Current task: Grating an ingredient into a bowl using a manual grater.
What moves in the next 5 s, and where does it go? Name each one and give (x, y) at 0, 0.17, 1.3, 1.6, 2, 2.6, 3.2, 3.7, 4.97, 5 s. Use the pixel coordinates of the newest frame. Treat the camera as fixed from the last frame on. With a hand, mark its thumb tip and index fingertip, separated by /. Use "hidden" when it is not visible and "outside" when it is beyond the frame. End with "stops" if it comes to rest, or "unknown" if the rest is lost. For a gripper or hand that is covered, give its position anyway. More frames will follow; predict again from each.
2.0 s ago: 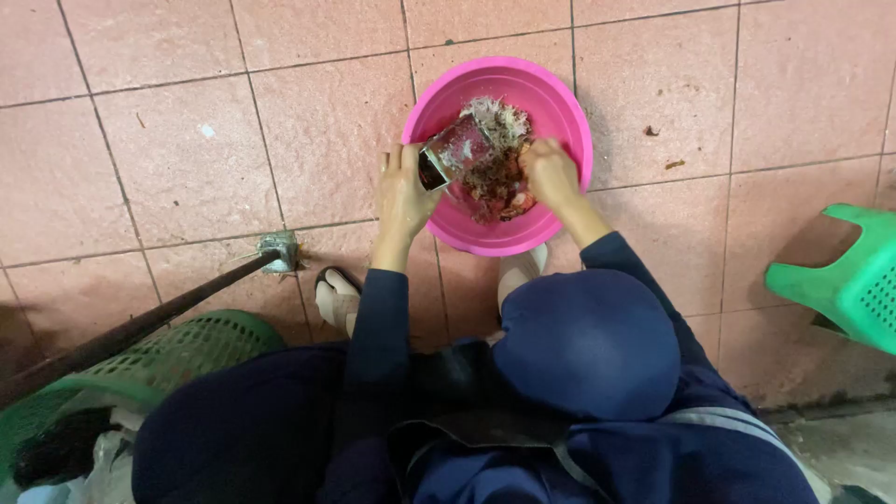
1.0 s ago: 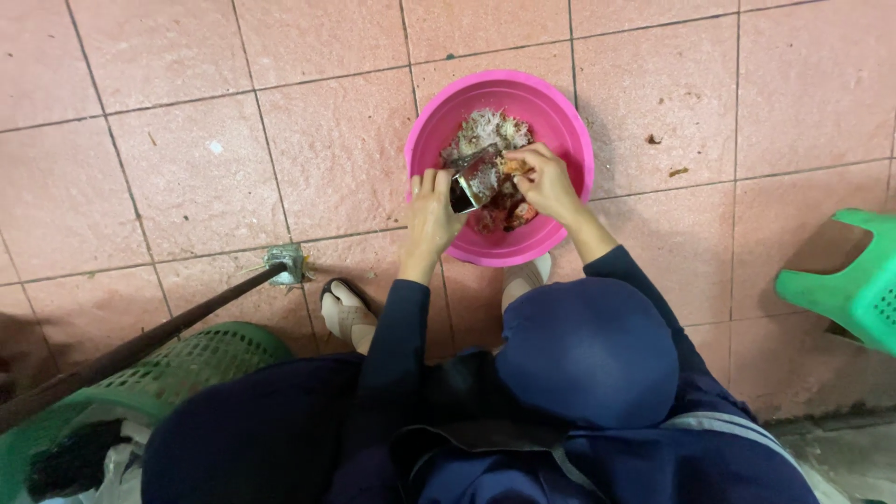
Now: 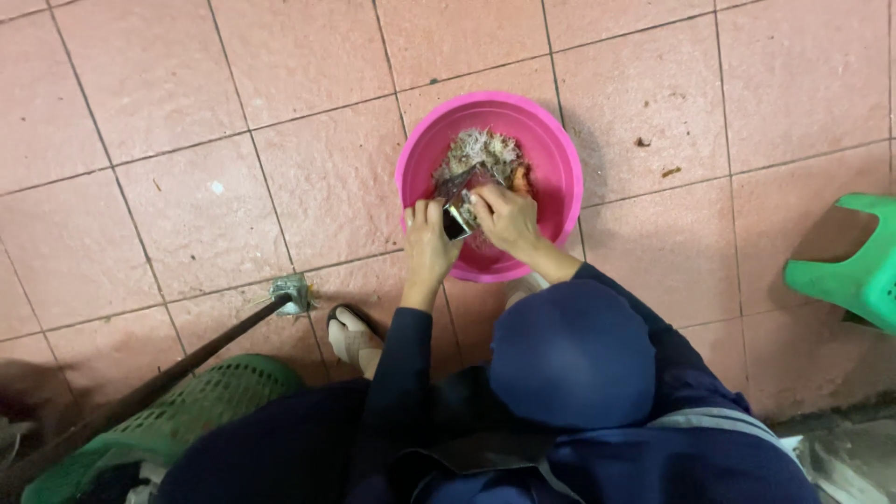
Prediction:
left hand: (458, 239)/(444, 204) (457, 239)/(443, 205) (453, 237)/(436, 201) (455, 230)/(434, 197) (448, 224)/(418, 193) (452, 223)/(421, 194) (452, 226)/(418, 189) (450, 221)/(424, 177) (457, 238)/(443, 196) (456, 238)/(443, 196)
right hand: (473, 198)/(472, 197) (488, 173)/(497, 177) (501, 164)/(498, 162) (518, 197)/(521, 179) (501, 228)/(496, 211) (535, 183)/(512, 176) (531, 196)/(523, 178) (528, 186)/(522, 174) (494, 175)/(493, 168) (488, 180)/(488, 174)

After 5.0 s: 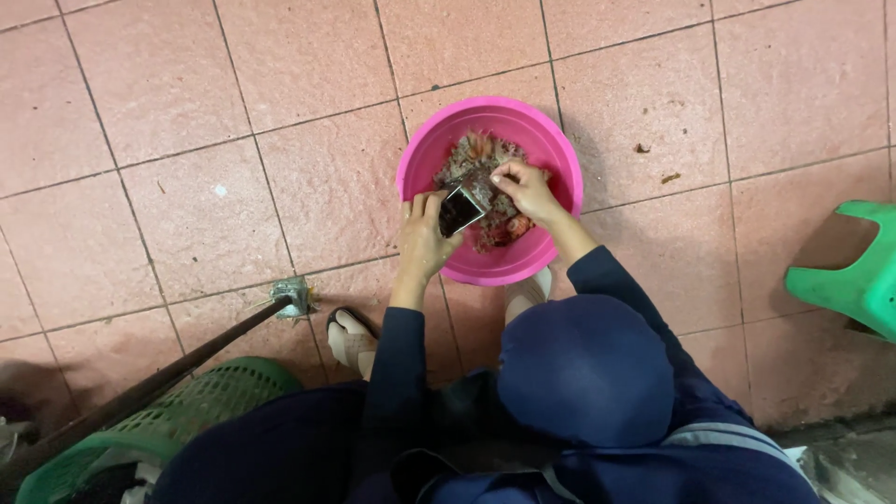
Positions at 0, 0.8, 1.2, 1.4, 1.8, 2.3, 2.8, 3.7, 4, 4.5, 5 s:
long brown root piece: (479, 146) (523, 150) (502, 189) (508, 176) (489, 202) (502, 174) (490, 188) (480, 185) (487, 203) (496, 199) (510, 171)
right hand: (492, 182)/(491, 176) (512, 161)/(526, 138) (476, 181)/(490, 188) (495, 173)/(507, 178) (468, 193)/(481, 205) (491, 174)/(499, 179) (477, 185)/(486, 191) (465, 183)/(477, 191) (469, 200)/(481, 208) (475, 196)/(486, 201) (486, 175)/(495, 167)

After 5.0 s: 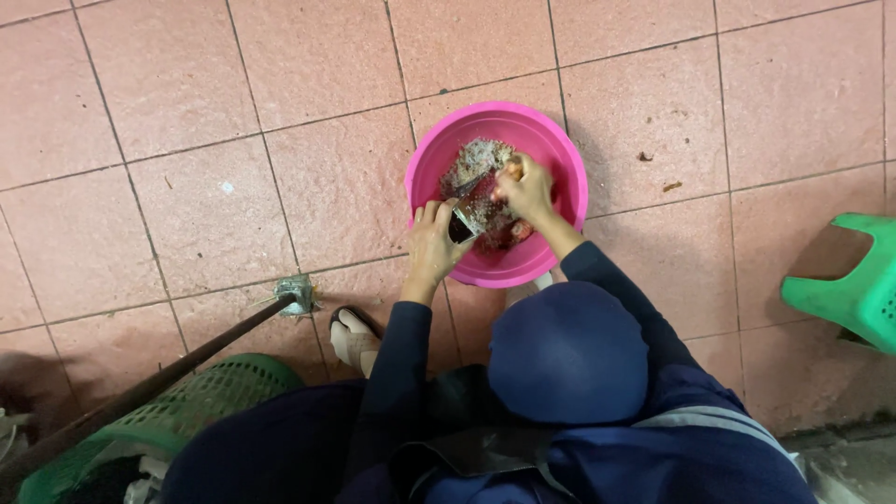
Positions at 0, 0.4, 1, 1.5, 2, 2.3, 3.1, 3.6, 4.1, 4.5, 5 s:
metal box grater: (473, 210) (465, 216) (458, 221) (466, 222) (471, 223) (476, 224) (470, 208) (465, 214) (460, 212) (468, 212) (470, 213)
long brown root piece: (512, 171) (486, 194) (481, 196) (484, 185) (496, 167) (496, 169) (486, 204) (498, 191) (486, 190) (491, 180) (492, 208)
right hand: (489, 174)/(498, 167) (469, 192)/(485, 195) (462, 186)/(478, 194) (475, 175)/(484, 186) (487, 167)/(503, 173) (487, 171)/(502, 175) (477, 204)/(484, 200) (490, 190)/(497, 193) (481, 184)/(492, 189) (483, 178)/(495, 183) (485, 204)/(497, 213)

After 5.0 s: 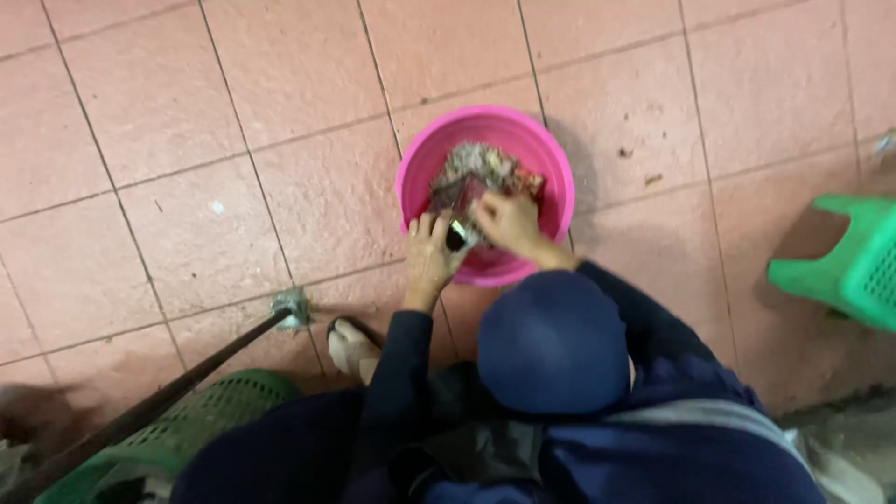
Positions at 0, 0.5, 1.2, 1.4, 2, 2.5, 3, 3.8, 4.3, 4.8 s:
long brown root piece: (483, 210) (465, 203) (475, 186) (474, 191) (461, 215) (486, 181) (468, 196) (488, 202) (500, 201) (487, 181)
left hand: (467, 246)/(451, 214) (455, 233)/(444, 192) (457, 238)/(442, 199) (458, 238)/(443, 200) (459, 239)/(439, 205) (462, 240)/(445, 206) (459, 231)/(440, 201) (454, 227)/(448, 185) (460, 232)/(440, 189) (465, 238)/(441, 204)
right hand: (476, 207)/(488, 215) (462, 205)/(465, 203) (469, 187)/(473, 178) (466, 190)/(472, 186) (448, 213)/(460, 215) (481, 183)/(492, 187) (458, 197)/(472, 202) (486, 192)/(469, 181) (502, 197)/(495, 183) (482, 180)/(490, 177)

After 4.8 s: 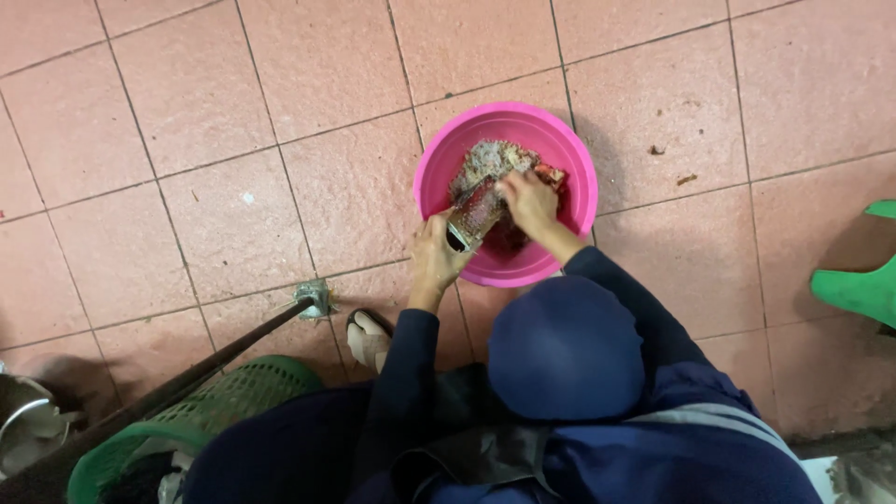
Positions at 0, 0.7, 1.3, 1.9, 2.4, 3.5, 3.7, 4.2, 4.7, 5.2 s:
long brown root piece: (504, 188) (500, 186) (490, 198) (485, 195) (505, 176) (482, 212) (491, 195) (492, 188) (499, 176) (481, 219)
right hand: (498, 186)/(507, 183) (498, 183)/(506, 176) (486, 196)/(498, 195) (479, 198)/(490, 197) (502, 182)/(511, 180) (476, 215)/(487, 213) (486, 195)/(494, 192) (488, 188)/(496, 186) (492, 177)/(497, 173) (474, 223)/(480, 218)

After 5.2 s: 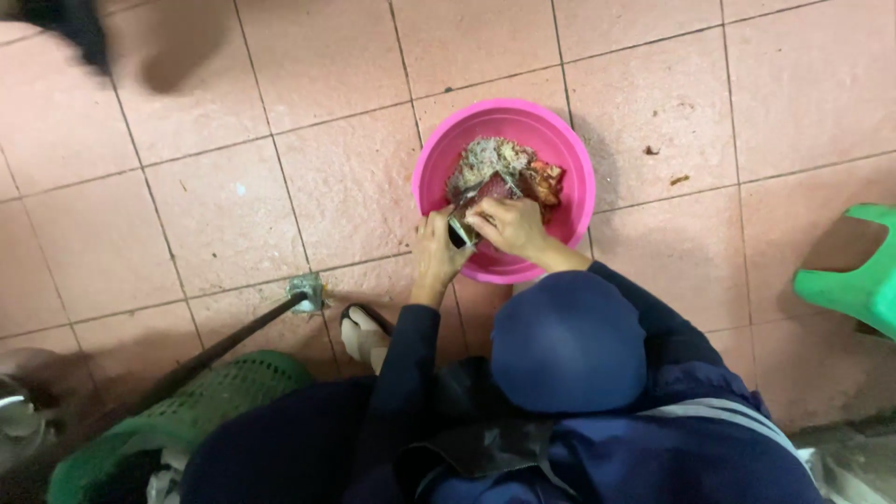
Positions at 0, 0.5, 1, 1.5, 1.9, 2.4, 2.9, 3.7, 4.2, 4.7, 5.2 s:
long brown root piece: (479, 217) (508, 186) (484, 206) (495, 189) (477, 215) (506, 179) (512, 182) (501, 189) (487, 195) (498, 187) (493, 176)
right hand: (471, 221)/(478, 216) (503, 184)/(515, 182) (477, 207)/(487, 207) (493, 186)/(502, 186) (471, 219)/(480, 217) (500, 181)/(512, 181) (511, 179)/(513, 176) (501, 184)/(510, 189) (483, 191)/(494, 195) (499, 182)/(510, 190) (491, 173)/(501, 176)

